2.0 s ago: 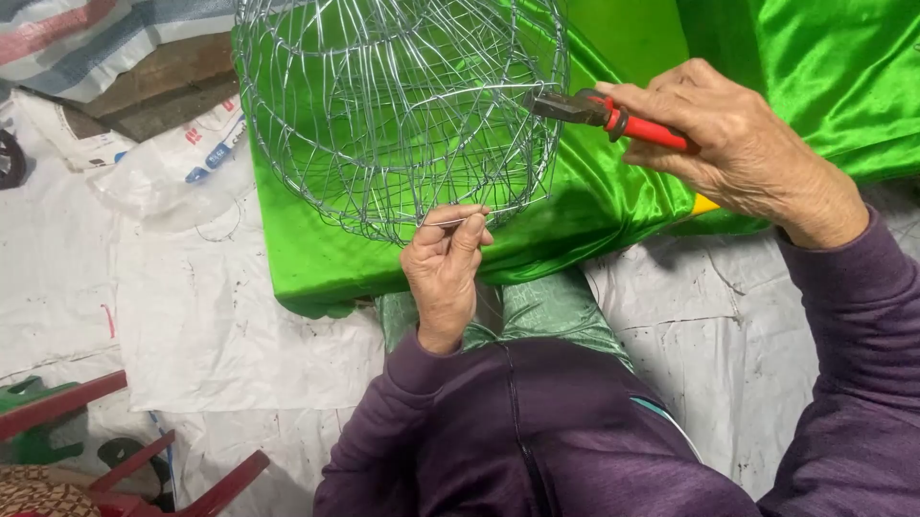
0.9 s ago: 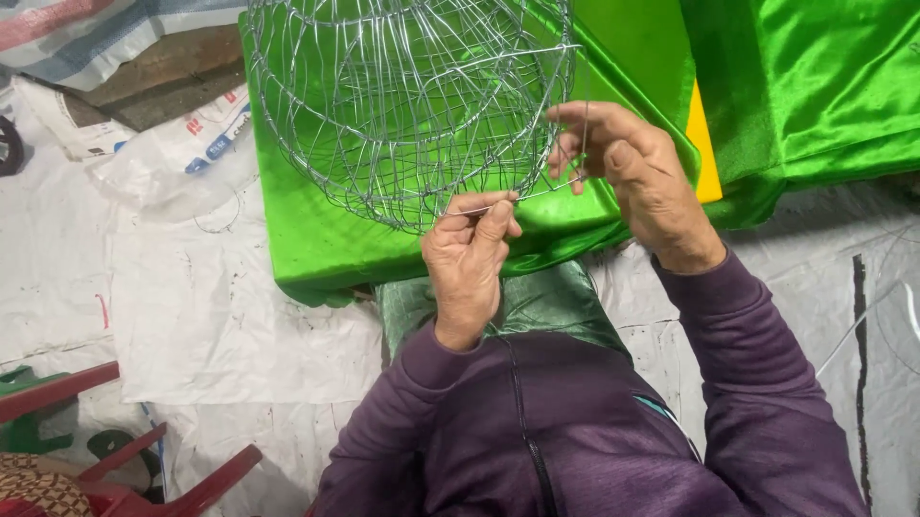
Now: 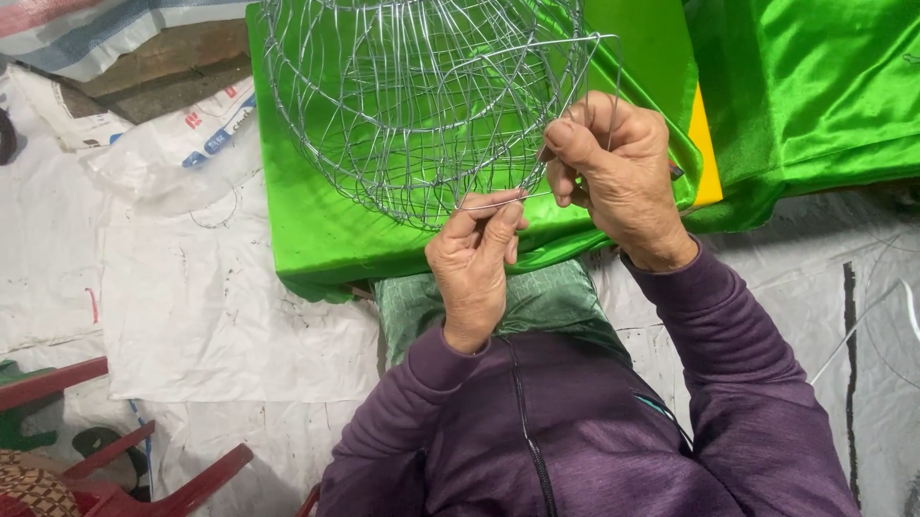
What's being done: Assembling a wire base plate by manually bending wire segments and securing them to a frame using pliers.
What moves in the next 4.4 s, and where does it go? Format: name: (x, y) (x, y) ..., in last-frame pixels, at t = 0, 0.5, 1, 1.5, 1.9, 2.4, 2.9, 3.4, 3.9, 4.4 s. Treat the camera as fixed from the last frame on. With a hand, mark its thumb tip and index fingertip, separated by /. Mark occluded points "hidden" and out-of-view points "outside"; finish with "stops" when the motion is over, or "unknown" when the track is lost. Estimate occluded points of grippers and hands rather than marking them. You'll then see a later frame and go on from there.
small wire base plate frame: (529, 118) (515, 100) (522, 95) (521, 105) (514, 98) (515, 94) (488, 101) (484, 110) (524, 100) (537, 105)
left hand: (517, 212)/(514, 196) (502, 191)/(503, 177) (510, 196)/(508, 179) (528, 206)/(524, 185) (518, 195)/(509, 179) (514, 197)/(505, 182) (483, 177)/(481, 166) (488, 181)/(485, 170) (521, 204)/(515, 190) (526, 208)/(520, 193)
right hand: (555, 133)/(566, 147) (562, 187)/(530, 124) (587, 153)/(558, 106) (540, 117)/(549, 105) (528, 115)/(548, 102) (539, 106)/(537, 88) (533, 172)/(497, 204) (498, 217)/(498, 240) (568, 168)/(527, 145) (531, 157)/(538, 166)

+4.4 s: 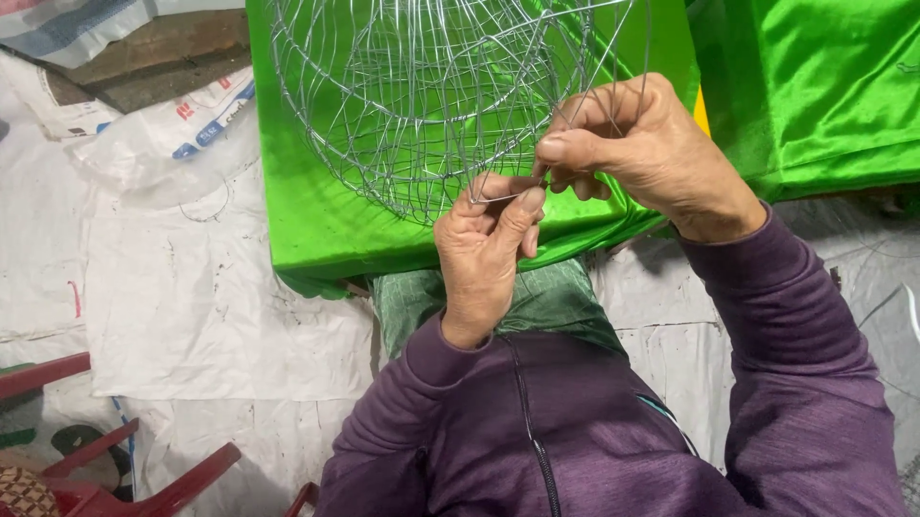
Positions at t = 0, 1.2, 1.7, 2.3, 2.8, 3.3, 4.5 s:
small wire base plate frame: (553, 98) (566, 136) (608, 183) (641, 213) (616, 115) (603, 118) (611, 103)
left hand: (538, 202)/(533, 187) (557, 238)/(557, 220) (586, 258)/(573, 257) (596, 244)/(635, 256) (581, 168)/(623, 136) (616, 191)/(648, 116) (593, 167)/(601, 132)
right hand: (545, 151)/(552, 160) (590, 172)/(594, 204) (635, 242)/(678, 257) (675, 257)/(749, 229) (724, 132)/(688, 156) (680, 89)/(673, 107) (709, 54)/(688, 60)

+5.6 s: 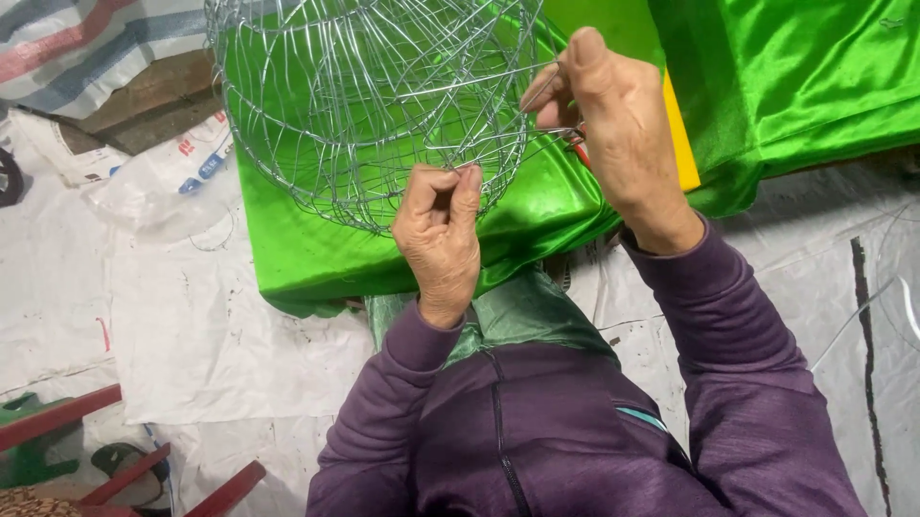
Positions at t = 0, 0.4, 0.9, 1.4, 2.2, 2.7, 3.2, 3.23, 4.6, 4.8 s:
small wire base plate frame: (482, 115) (512, 111) (498, 109) (507, 111) (381, 154) (488, 118) (269, 198) (253, 215) (497, 321) (489, 320)
left hand: (481, 179)/(466, 189) (503, 183)/(490, 194) (491, 185)/(476, 190) (493, 189)/(488, 198) (426, 203)/(413, 211) (490, 174)/(479, 184) (372, 204)/(366, 187) (355, 218)/(351, 201) (453, 340)/(436, 348) (443, 333)/(434, 345)
right hand: (587, 44)/(539, 104) (532, 70)/(500, 31) (533, 53)/(494, 27) (511, 88)/(473, 70) (567, 13)/(541, 18) (535, 83)/(486, 66) (497, 248)/(463, 226) (495, 251)/(463, 231) (519, 309)/(488, 301) (504, 304)/(479, 299)

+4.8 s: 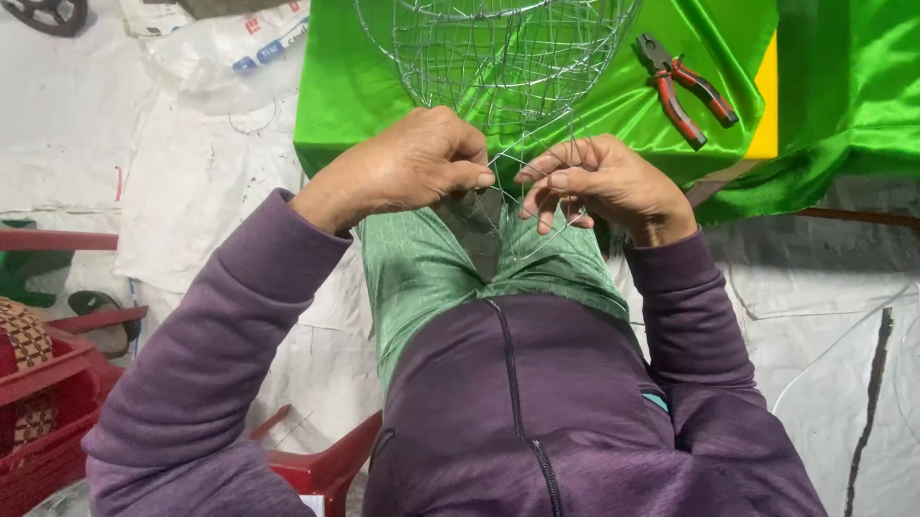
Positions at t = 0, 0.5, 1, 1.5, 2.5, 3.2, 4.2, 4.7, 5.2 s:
small wire base plate frame: (535, 190) (518, 189) (509, 182) (527, 219) (519, 227) (515, 220) (505, 197) (502, 141) (507, 140)
left hand: (486, 184)/(472, 196) (463, 196)/(460, 190) (449, 185)/(440, 186) (473, 204)/(466, 207) (478, 226)/(464, 216) (457, 195)/(449, 200) (449, 155)/(447, 166) (461, 145)/(456, 121) (483, 154)/(480, 113)
right hand: (554, 181)/(529, 173) (538, 185)/(515, 176) (598, 104)/(518, 125) (516, 189)/(500, 148) (485, 207)/(480, 211) (478, 203)/(481, 202) (502, 161)/(490, 178) (503, 96)/(501, 103) (511, 97)/(504, 101)

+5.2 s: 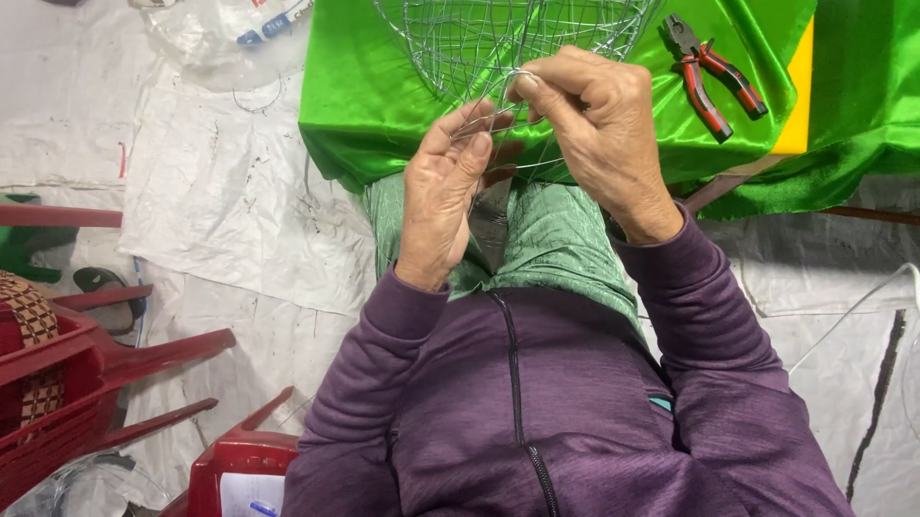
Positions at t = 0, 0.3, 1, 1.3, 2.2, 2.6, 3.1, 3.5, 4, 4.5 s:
small wire base plate frame: (510, 132) (506, 143) (516, 139) (527, 133) (534, 130) (506, 86) (518, 71) (534, 79) (576, 101) (485, 44)
left hand: (486, 145)/(484, 103) (491, 145)/(477, 133) (502, 140)/(482, 130) (498, 111)/(515, 91) (497, 114)/(511, 102) (455, 82)/(471, 61) (469, 83)/(485, 61) (490, 90)/(504, 63) (525, 103)/(544, 82) (422, 32)/(449, 13)
right hand: (516, 87)/(508, 91) (521, 80)/(504, 102) (510, 71)/(514, 95) (505, 69)/(505, 88) (525, 34)/(503, 61) (629, 34)/(531, 44) (572, 72)/(565, 88) (586, 74)/(555, 66) (668, 66)/(591, 57) (605, 120)/(485, 93)

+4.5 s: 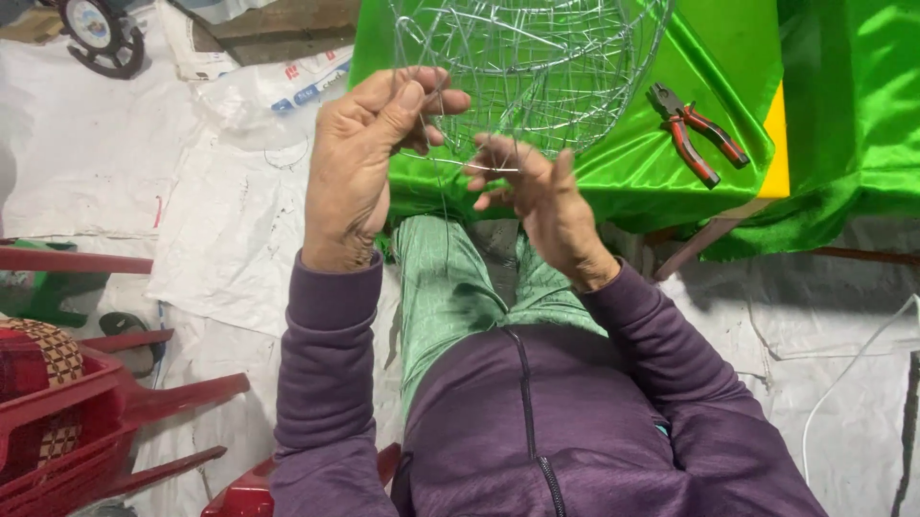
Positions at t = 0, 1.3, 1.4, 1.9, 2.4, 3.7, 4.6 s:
red-handled pliers: (693, 132) (693, 132) (693, 132) (693, 132) (693, 132) (693, 132) (674, 128)
small wire base plate frame: (467, 98) (438, 65) (444, 68) (505, 140) (529, 161) (528, 162) (503, 113)
left hand: (417, 90)/(439, 76) (370, 78)/(387, 49) (374, 82)/(391, 61) (449, 136)/(460, 120) (480, 163)/(490, 129) (477, 129)/(504, 113) (449, 86)/(473, 73)
right hand: (571, 153)/(476, 138) (429, 157)/(415, 138) (428, 162)/(412, 140) (543, 53)/(501, 18) (523, 103)/(476, 94) (545, 58)/(513, 70) (682, 162)/(693, 123)

